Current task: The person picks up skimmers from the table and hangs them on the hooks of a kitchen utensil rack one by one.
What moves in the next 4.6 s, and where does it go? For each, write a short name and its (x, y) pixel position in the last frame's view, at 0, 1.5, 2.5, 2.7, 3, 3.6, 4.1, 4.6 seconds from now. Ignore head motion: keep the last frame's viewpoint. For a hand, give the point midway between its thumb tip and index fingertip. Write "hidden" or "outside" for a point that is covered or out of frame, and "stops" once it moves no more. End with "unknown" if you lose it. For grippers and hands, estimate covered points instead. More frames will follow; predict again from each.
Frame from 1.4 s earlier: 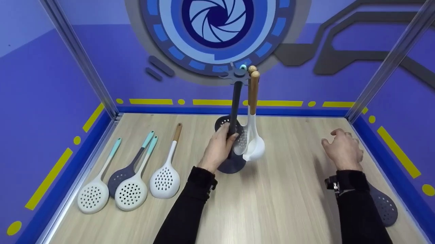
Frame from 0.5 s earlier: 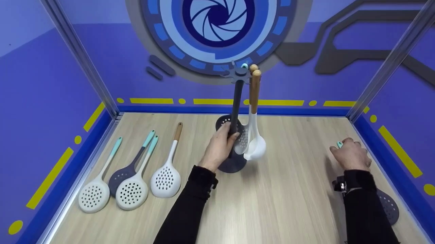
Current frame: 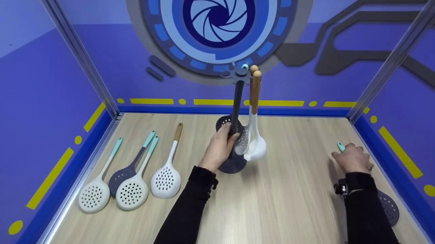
dark gray skimmer with teal handle: (368, 182) (365, 178) (362, 174) (361, 172) (360, 169) (358, 162) (355, 158) (352, 153)
right hand: (342, 154) (355, 166) (351, 163) (350, 159) (348, 156) (346, 148) (344, 143) (341, 139)

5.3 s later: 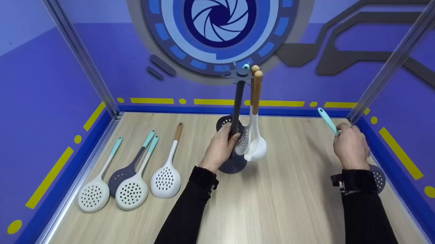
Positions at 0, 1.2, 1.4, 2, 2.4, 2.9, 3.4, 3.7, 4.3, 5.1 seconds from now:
dark gray skimmer with teal handle: (351, 149) (339, 139) (338, 138) (335, 136) (331, 135) (327, 133) (323, 130) (320, 129) (316, 127) (309, 126)
right hand: (338, 134) (332, 126) (331, 126) (329, 123) (327, 122) (323, 120) (320, 118) (317, 117) (312, 116) (304, 116)

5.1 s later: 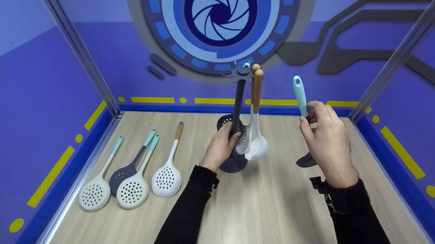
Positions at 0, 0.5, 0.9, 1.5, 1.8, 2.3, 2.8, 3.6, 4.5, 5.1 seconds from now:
dark gray skimmer with teal handle: (310, 125) (303, 126) (295, 127) (283, 127) (278, 127) (274, 127) (272, 127) (267, 126) (253, 127) (251, 127)
right hand: (305, 115) (297, 116) (289, 118) (278, 119) (273, 118) (270, 118) (268, 117) (263, 118) (254, 121) (253, 123)

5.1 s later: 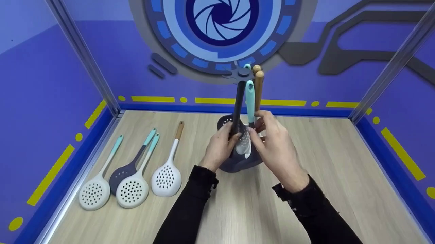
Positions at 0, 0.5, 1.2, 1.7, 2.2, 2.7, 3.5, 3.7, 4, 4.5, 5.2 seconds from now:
dark gray skimmer with teal handle: (251, 127) (251, 128) (251, 128) (262, 124) (278, 121) (285, 117) stops
dark gray utensil rack with hanging utensils: (237, 115) (237, 116) (236, 116) (242, 115) (253, 115) (257, 115) stops
left hand: (241, 132) (241, 133) (240, 133) (245, 133) (253, 133) (257, 132) (257, 132) (257, 133) (252, 136) (248, 140) (245, 145)
right hand: (253, 124) (260, 127) (270, 129) (278, 127) (285, 125) (285, 126) (273, 124) (269, 124) (264, 121) (262, 117) (260, 114)

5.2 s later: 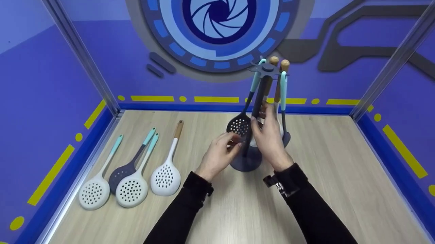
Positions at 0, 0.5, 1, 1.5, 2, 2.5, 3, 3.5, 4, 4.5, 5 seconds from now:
left hand: (243, 144) (237, 143) (225, 138) (213, 139) (201, 139) (191, 137) (179, 145) (176, 145) (179, 146) (180, 148) (184, 142)
right hand: (258, 113) (252, 122) stops

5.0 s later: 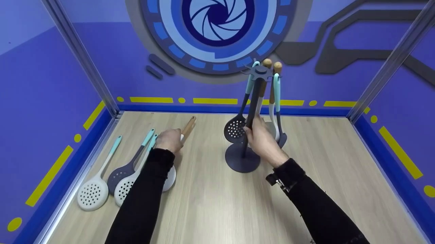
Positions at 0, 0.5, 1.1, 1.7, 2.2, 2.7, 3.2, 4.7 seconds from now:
white skimmer with wooden handle: (171, 153) (174, 148) (178, 140) (181, 133) (183, 129) (186, 124) (189, 120) (196, 110)
left hand: (182, 143) (185, 138) (187, 132) (189, 124) (191, 121) (194, 117) (197, 114) (203, 105)

